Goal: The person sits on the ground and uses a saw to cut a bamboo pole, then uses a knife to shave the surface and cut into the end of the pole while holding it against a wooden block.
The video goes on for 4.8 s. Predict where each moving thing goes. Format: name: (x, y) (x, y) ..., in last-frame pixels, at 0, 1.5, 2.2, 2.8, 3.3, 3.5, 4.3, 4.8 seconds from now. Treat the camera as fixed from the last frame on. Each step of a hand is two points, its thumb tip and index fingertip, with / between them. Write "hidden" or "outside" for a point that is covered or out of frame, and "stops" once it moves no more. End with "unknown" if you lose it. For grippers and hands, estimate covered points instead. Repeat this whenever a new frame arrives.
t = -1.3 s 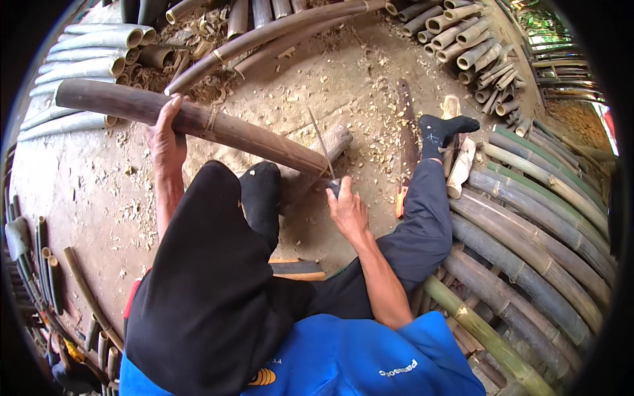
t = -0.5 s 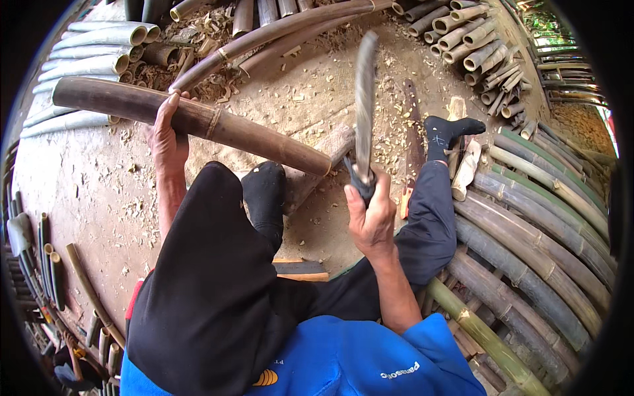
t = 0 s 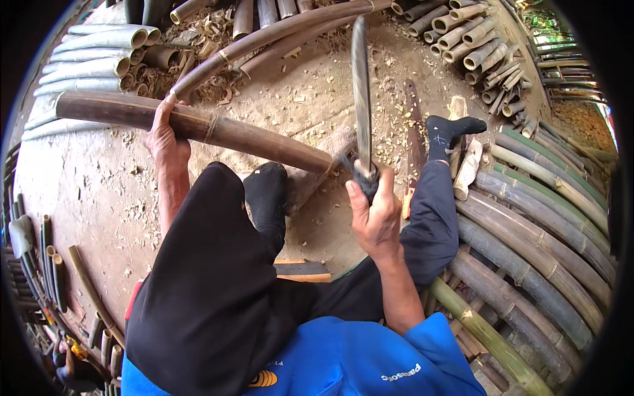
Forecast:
long knife with black handle: (363, 114) (279, 88) (360, 159) (358, 158) (362, 158) stops
dark brown bamboo pole with pale node: (198, 126) (192, 76) (240, 76) (248, 21) outside stops
smooth brown bamboo pole: (295, 42) (295, 42) (295, 42) (295, 42) (295, 42) (295, 42) (325, 25) (323, 14)
purplish brown bamboo pole: (269, 33) (269, 33) (269, 33) (269, 33) (269, 33) (269, 33) (262, 16) (258, 8)
left hand: (171, 97)/(167, 98) (141, 105)/(128, 89) (160, 133)/(175, 126) (162, 83)/(183, 76) (242, 65)/(234, 40) (218, 76)/(214, 53) (277, 58)/(264, 43) (274, 82)/(271, 68)
right hand: (349, 180)/(366, 172) (292, 151)/(311, 127) (348, 185)/(363, 184) (342, 186)/(355, 187) stops

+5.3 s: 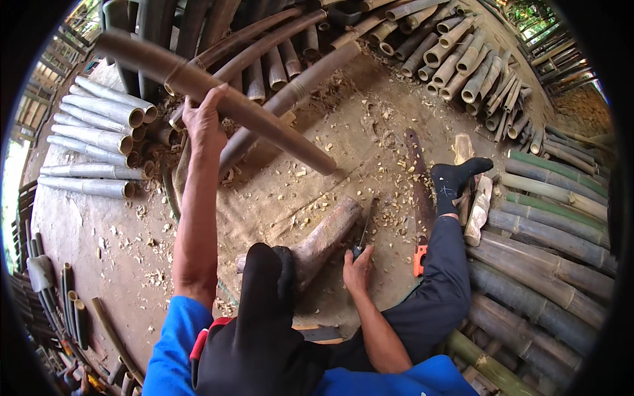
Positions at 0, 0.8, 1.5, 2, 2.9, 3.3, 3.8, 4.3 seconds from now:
long knife with black handle: (366, 230) (350, 245) (350, 245) (350, 245) (345, 228) (350, 226) (345, 229) (339, 231)
smooth brown bamboo pole: (220, 97) (147, 196) (116, 188) (162, 191) (224, 195) (225, 186) (217, 185) (214, 203)
purplish brown bamboo pole: (287, 97) (342, 149) (274, 49) (221, 115) stops
left hand: (223, 84)/(208, 81) (98, 163)/(106, 155) (91, 184)/(78, 176) unknown
right hand: (351, 251)/(367, 247) (331, 190)/(353, 186) (278, 40)/(297, 44) (354, 268)/(376, 261) (358, 261)/(369, 249) (362, 251)/(372, 246) (358, 250)/(371, 247) (350, 256)/(363, 249)

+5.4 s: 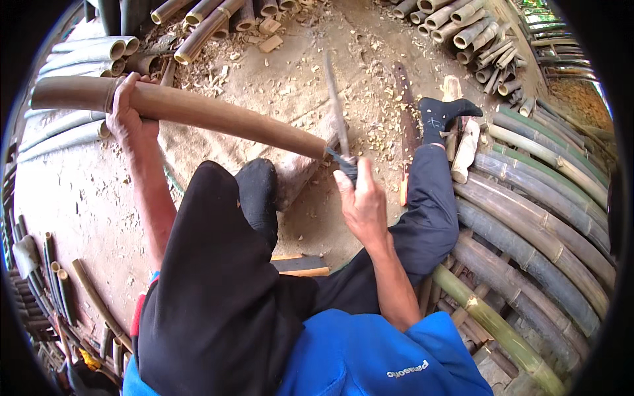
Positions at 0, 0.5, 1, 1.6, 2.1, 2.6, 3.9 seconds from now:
long knife with black handle: (340, 124) (341, 132) (340, 135) (356, 104) (367, 108) (362, 104) (349, 131)
left hand: (137, 75)/(135, 74) (136, 86)/(132, 91) (147, 77)/(137, 82) (137, 73)/(135, 72) (136, 76)/(139, 67) (151, 69)/(135, 76) (141, 83)/(136, 71)

